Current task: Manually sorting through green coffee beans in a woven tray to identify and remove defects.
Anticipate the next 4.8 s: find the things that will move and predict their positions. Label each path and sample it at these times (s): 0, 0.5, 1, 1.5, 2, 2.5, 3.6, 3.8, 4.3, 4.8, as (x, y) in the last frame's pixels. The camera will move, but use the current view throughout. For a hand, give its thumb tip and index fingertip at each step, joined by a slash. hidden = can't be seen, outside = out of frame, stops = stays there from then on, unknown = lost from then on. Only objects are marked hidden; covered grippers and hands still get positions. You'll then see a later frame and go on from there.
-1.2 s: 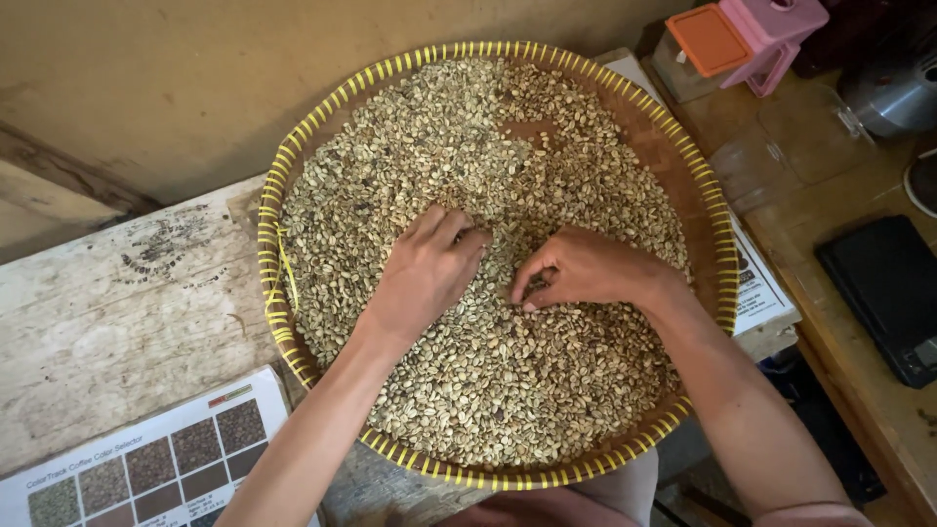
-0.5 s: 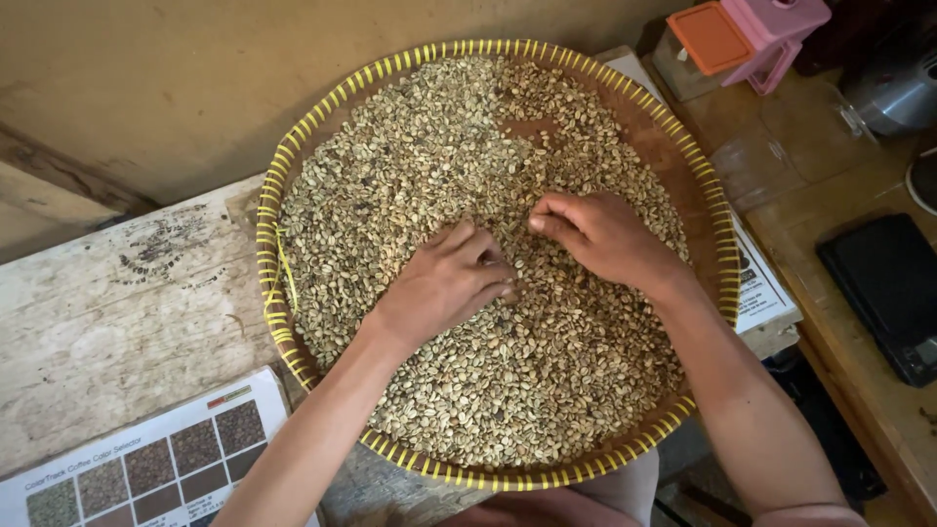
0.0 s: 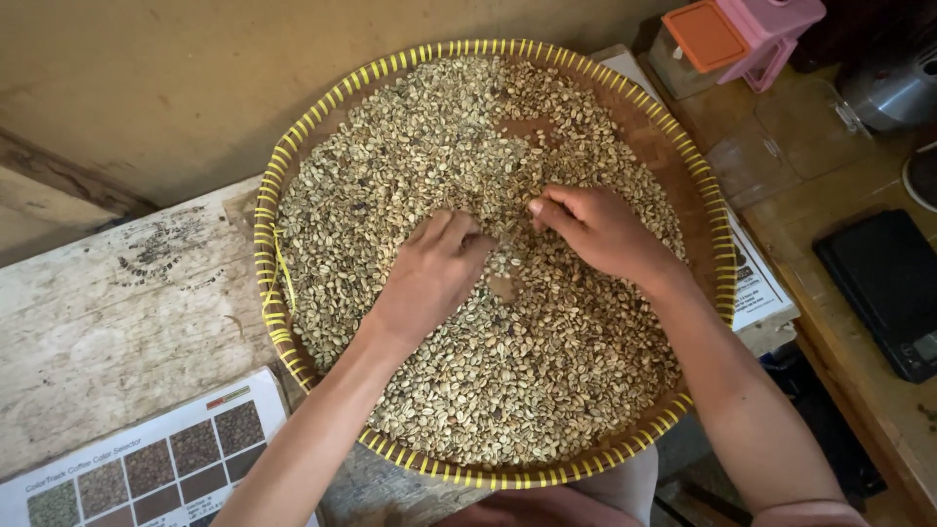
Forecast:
small bunch of defective coffee beans: hidden (575, 225) (563, 235) hidden hidden hidden hidden hidden hidden (569, 204)
left hand: (477, 261)/(487, 253) (507, 286)/(514, 275) (465, 245)/(472, 247) (496, 273)/(488, 273) (466, 241)/(456, 243) (462, 250)/(445, 232) (444, 232)/(440, 228) (463, 251)/(449, 227) (461, 244)/(469, 236) (459, 238)/(477, 226)
right hand: (539, 204)/(537, 229) (553, 196)/(548, 228) (543, 215)/(533, 235) (547, 211)/(556, 227) (499, 249)/(528, 265) (513, 247)/(546, 259) (477, 263)/(500, 271) (486, 290)/(511, 286) (528, 201)/(552, 224) (558, 181)/(534, 177)

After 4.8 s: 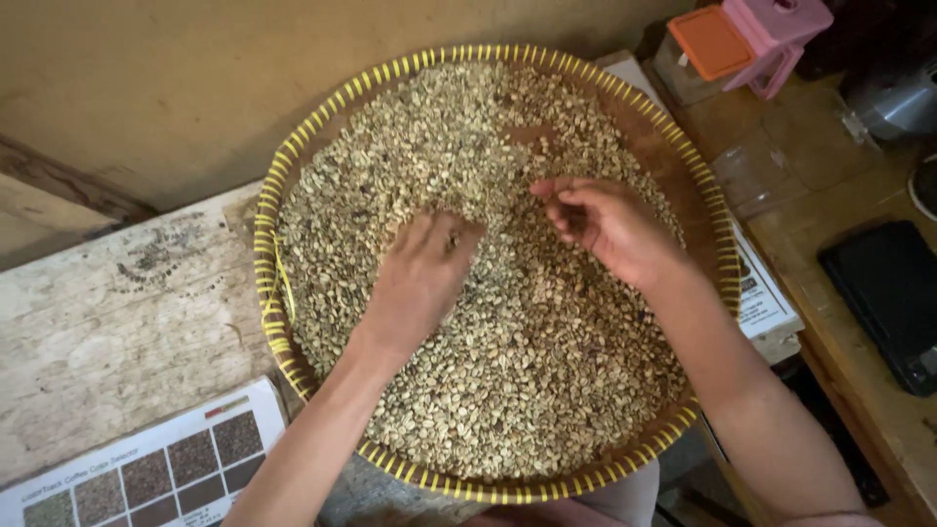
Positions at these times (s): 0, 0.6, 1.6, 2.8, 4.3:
small bunch of defective coffee beans: (572, 217) (529, 239) (520, 241) (498, 244) (545, 217)
left hand: (460, 250)/(479, 239) (450, 254)/(455, 246) (456, 252)/(466, 251) (434, 248)/(442, 240) (394, 226)/(400, 206)
right hand: (561, 194)/(536, 189) (504, 249)/(498, 242) (500, 262)/(501, 252) (477, 249)/(476, 240) (528, 184)/(519, 197)

